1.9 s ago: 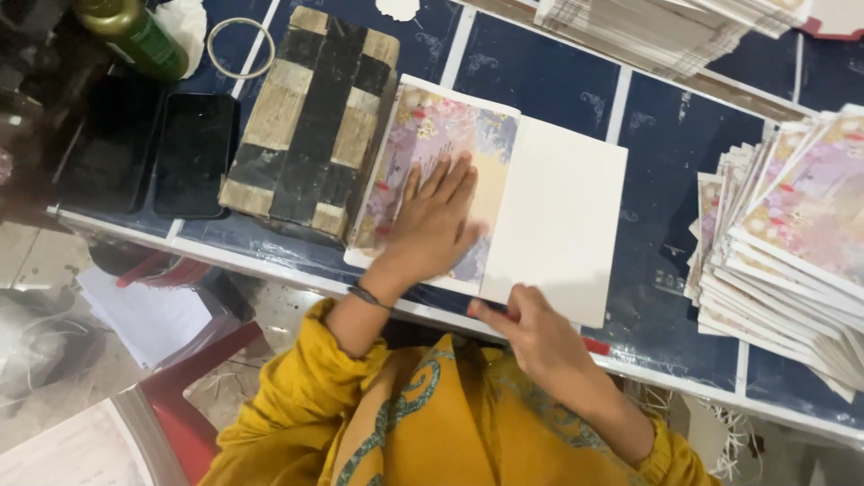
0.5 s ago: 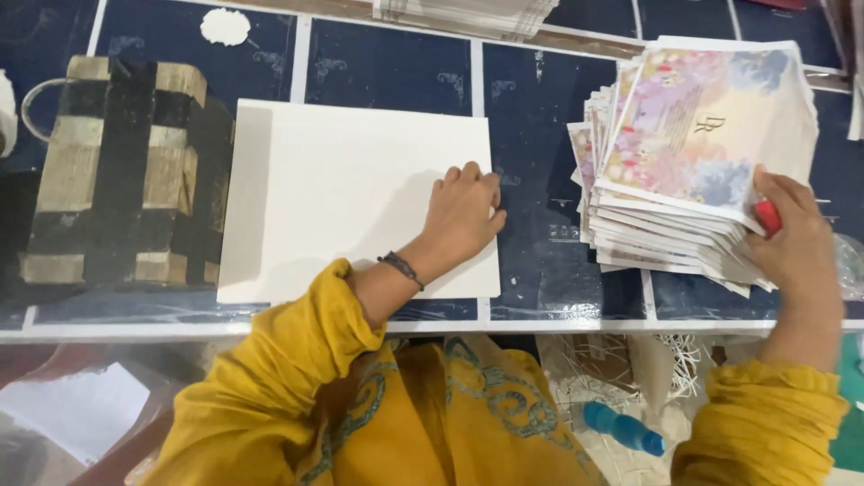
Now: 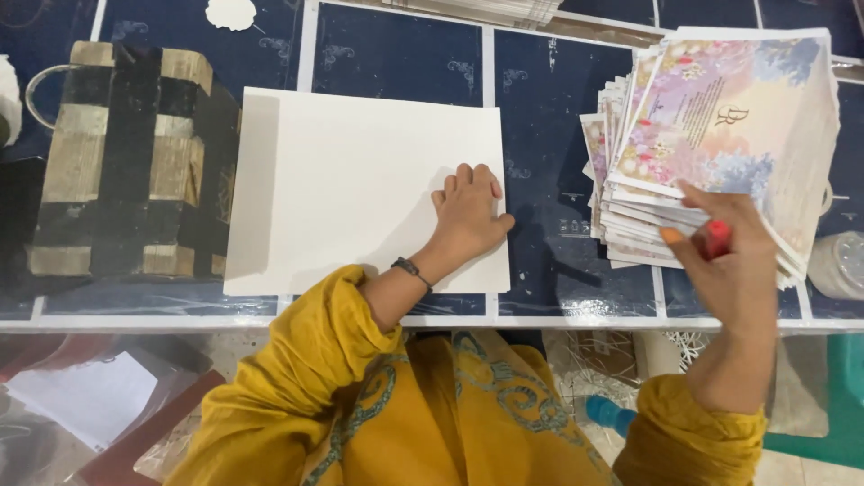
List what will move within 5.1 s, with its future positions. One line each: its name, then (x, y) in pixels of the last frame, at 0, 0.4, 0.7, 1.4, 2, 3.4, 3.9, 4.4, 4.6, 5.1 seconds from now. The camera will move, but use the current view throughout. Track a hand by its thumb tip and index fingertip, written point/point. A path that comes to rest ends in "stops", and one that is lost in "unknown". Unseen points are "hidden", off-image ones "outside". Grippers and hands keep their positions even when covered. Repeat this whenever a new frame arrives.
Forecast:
red creasing tool: (715, 238) (551, 228) (400, 218) (401, 223) (424, 240) (436, 316) (418, 249) (862, 244) (788, 221) (519, 301)
floral printed card: (367, 193) (346, 198) (328, 188) (281, 188) (286, 192) (296, 192) (311, 123) (843, 70) (751, 117) (739, 127)
left hand: (507, 217)/(496, 200) (447, 210)/(464, 180) (294, 217)/(298, 177) (337, 207)/(312, 168) (373, 233)/(341, 163) (364, 273)/(363, 197) (365, 222)/(347, 234) (660, 194)/(734, 184) (555, 114)/(537, 87) (512, 133)/(487, 121)
right hand: (670, 235)/(685, 187) (514, 225)/(515, 191) (360, 227)/(366, 172) (350, 228)/(342, 181) (420, 242)/(393, 219) (404, 319)/(377, 299) (371, 290)/(412, 192) outside (788, 230)/(794, 168) (491, 312)/(512, 275)

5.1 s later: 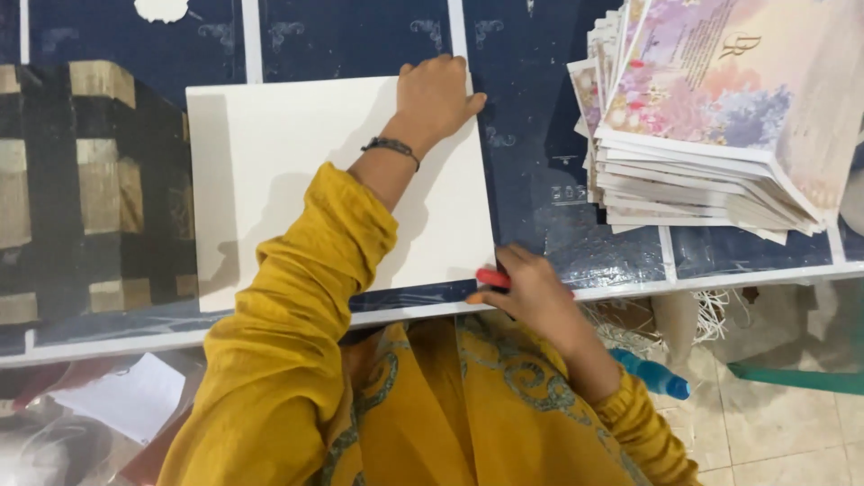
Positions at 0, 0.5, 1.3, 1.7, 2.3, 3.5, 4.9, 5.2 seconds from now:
red creasing tool: (506, 282) (500, 271) (491, 271) (524, 251) (538, 255) (324, 220) (391, 285) (434, 266)
floral printed card: (337, 192) (336, 193) (327, 195) (296, 203) (272, 225) (109, 229) (179, 228) (176, 236)
left hand: (485, 97)/(456, 87) (481, 88)/(463, 82) (456, 99)/(445, 94) (474, 195)/(460, 181) (471, 202)/(468, 190) (245, 215)/(245, 180) (307, 231)/(292, 179) (318, 326)/(317, 235)
right hand: (477, 297)/(497, 255) (476, 299)/(513, 284) (464, 291)/(490, 230) (481, 263)/(491, 235) (522, 230)/(516, 211) (287, 232)/(286, 188) (350, 280)/(345, 269) (410, 292)/(397, 242)

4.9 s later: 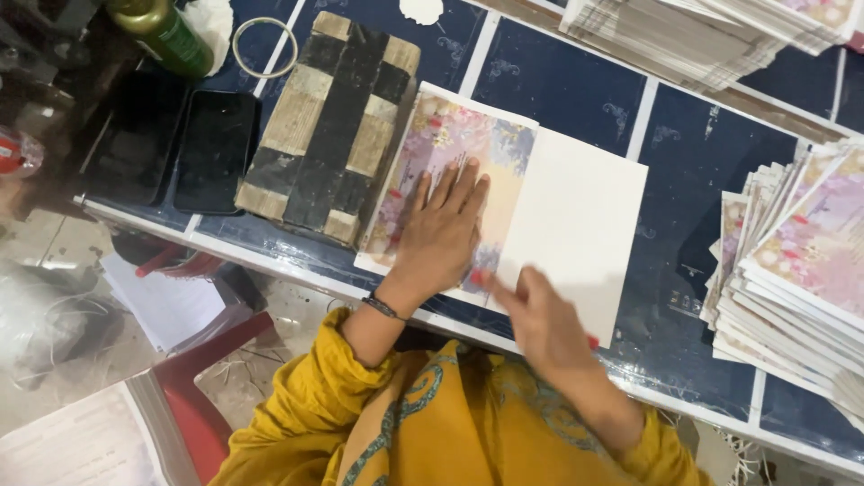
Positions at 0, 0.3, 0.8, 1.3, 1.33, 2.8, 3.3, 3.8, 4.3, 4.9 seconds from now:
red creasing tool: (533, 309) (585, 309) (692, 296) outside outside (502, 222) (532, 245) (576, 163) (511, 336) (629, 288)
floral printed card: (452, 192) (453, 187) (625, 174) outside outside (855, 243) stops
floral printed card: (574, 229) (574, 229) (574, 229) (574, 229) (574, 229) (445, 183) (443, 182) (442, 186) (455, 193) (609, 159)
left hand: (479, 231)/(488, 183) (453, 316)/(497, 239) (742, 293)/(706, 297) (828, 290)/(863, 296) (785, 269)/(797, 275) (452, 201)/(471, 172) (494, 213)/(492, 169) (477, 213)/(491, 175) (492, 272)/(503, 200) (678, 290)/(640, 282)
right hand: (498, 288)/(495, 277) (549, 322)/(562, 275) (625, 284)/(734, 239) outside outside (463, 217)/(473, 178) (524, 250)/(525, 235) (543, 149)/(529, 125) (517, 340)/(499, 314) (580, 287)/(649, 234)

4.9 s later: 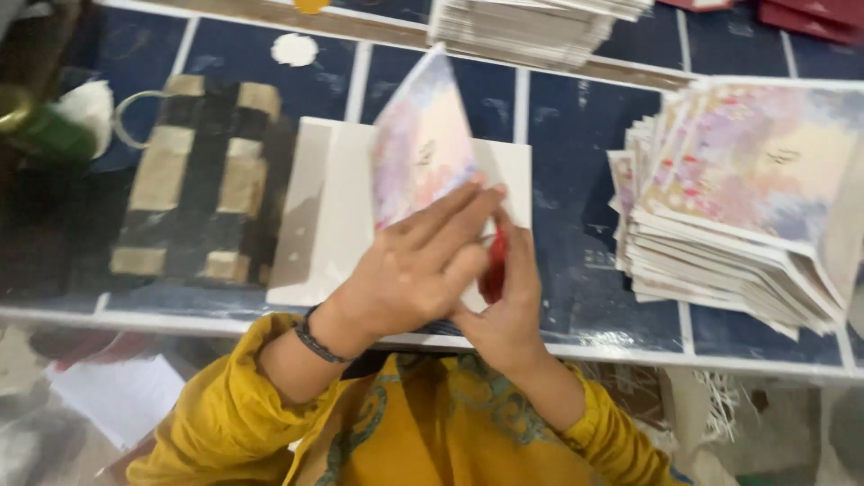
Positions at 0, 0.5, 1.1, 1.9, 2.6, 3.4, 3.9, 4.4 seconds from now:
red creasing tool: (495, 263) outside (788, 284) (394, 225) (424, 233) (450, 276) (443, 206) (450, 155)
floral printed card: (425, 155) (842, 134) (719, 168) stops
floral printed card: (344, 216) (344, 216) (408, 220) (318, 211) (297, 209) (316, 198) (322, 201) (324, 208)
left hand: (504, 253)/(475, 255) (754, 251)/(800, 244) (528, 246)/(516, 228) (312, 229)/(312, 192) (375, 214)/(357, 190) (383, 235)/(388, 190) (380, 235)/(379, 191) (379, 236)/(378, 193)
right hand: (456, 274)/(498, 211) outside (748, 278)/(781, 236) (369, 233)/(377, 188) (370, 237)/(371, 209) (438, 279)/(406, 255) (413, 194)/(394, 180) (418, 144)/(408, 128)

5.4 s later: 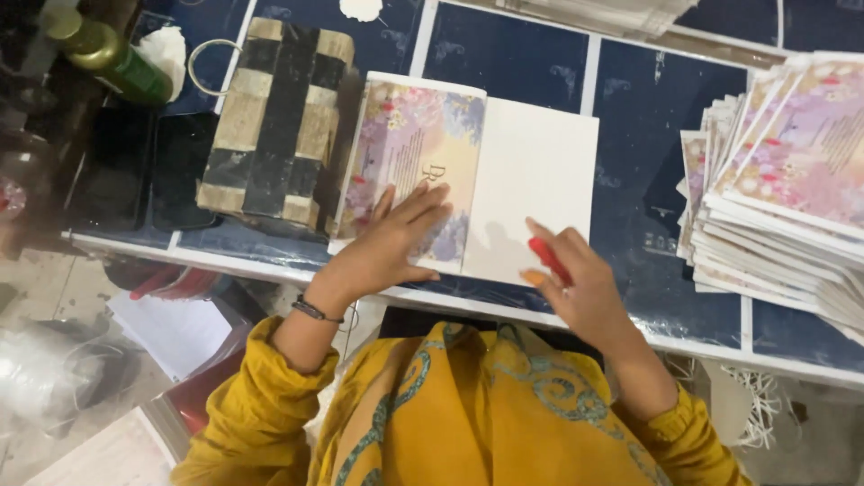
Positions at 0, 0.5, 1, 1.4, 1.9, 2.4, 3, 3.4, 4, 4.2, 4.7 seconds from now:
red creasing tool: (549, 262) (591, 241) outside outside (632, 224) (466, 203) (471, 189) (517, 239) (507, 263) (514, 308) (554, 249)
floral printed card: (416, 171) (576, 97) outside outside (783, 152) stops
floral printed card: (531, 189) (531, 189) (531, 189) (464, 192) (475, 192) (410, 174) (406, 177) (411, 179) (412, 185) (414, 180) (493, 130)
left hand: (437, 296)/(453, 215) (582, 186)/(554, 205) (833, 199)/outside (595, 226)/(579, 202) (493, 189)/(517, 161) (393, 194)/(412, 170) (448, 195)/(438, 150) (443, 195)/(449, 154) (438, 201)/(448, 163) (445, 272)/(461, 193) (549, 215)/(534, 209)
right hand: (522, 277)/(522, 234) (530, 258)/(612, 179) outside outside (590, 228)/(601, 186) (415, 205)/(424, 157) (467, 199)/(461, 164) (482, 245)/(472, 213) (454, 238)/(477, 236) (489, 308)/(466, 283) (495, 264)/(565, 190)

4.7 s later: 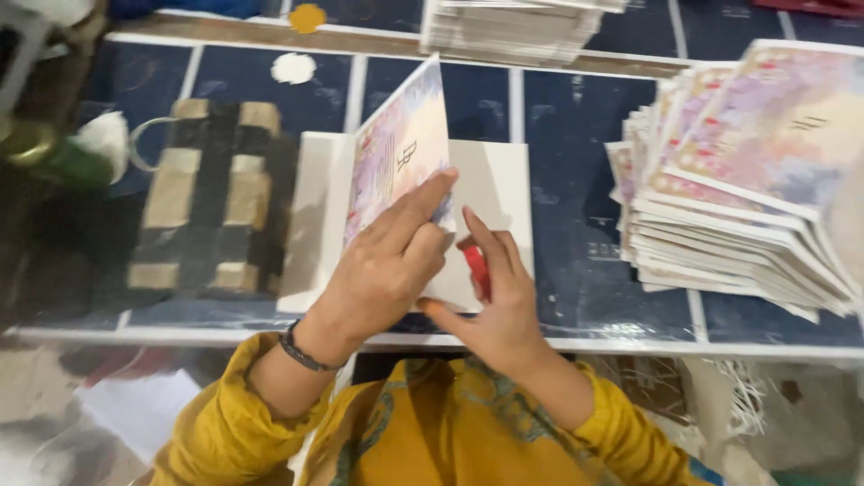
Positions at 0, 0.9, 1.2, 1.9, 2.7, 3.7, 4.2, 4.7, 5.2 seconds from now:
red creasing tool: (477, 270) (845, 253) (733, 260) (413, 233) (412, 237) (452, 160) (459, 325) (472, 275) outside
floral printed card: (401, 169) (778, 142) (648, 166) (648, 166) (648, 166) (648, 166) (648, 166) (648, 166) hidden
floral printed card: (479, 196) (479, 196) (400, 225) (352, 212) (328, 217) (334, 212) (341, 219) (381, 169) outside
left hand: (455, 242)/(444, 237) (527, 241)/(512, 220) (533, 244)/(508, 216) (331, 233)/(331, 208) (356, 218)/(355, 190) (378, 230)/(382, 191) (399, 285)/(395, 214) (412, 238)/(400, 244) outside
right hand: (425, 292)/(475, 213) (808, 260)/(857, 203) (697, 253)/(724, 205) (374, 235)/(377, 193) (365, 237)/(368, 200) (425, 152)/(404, 138) (420, 311)/(437, 293) (434, 306)/(457, 233) outside

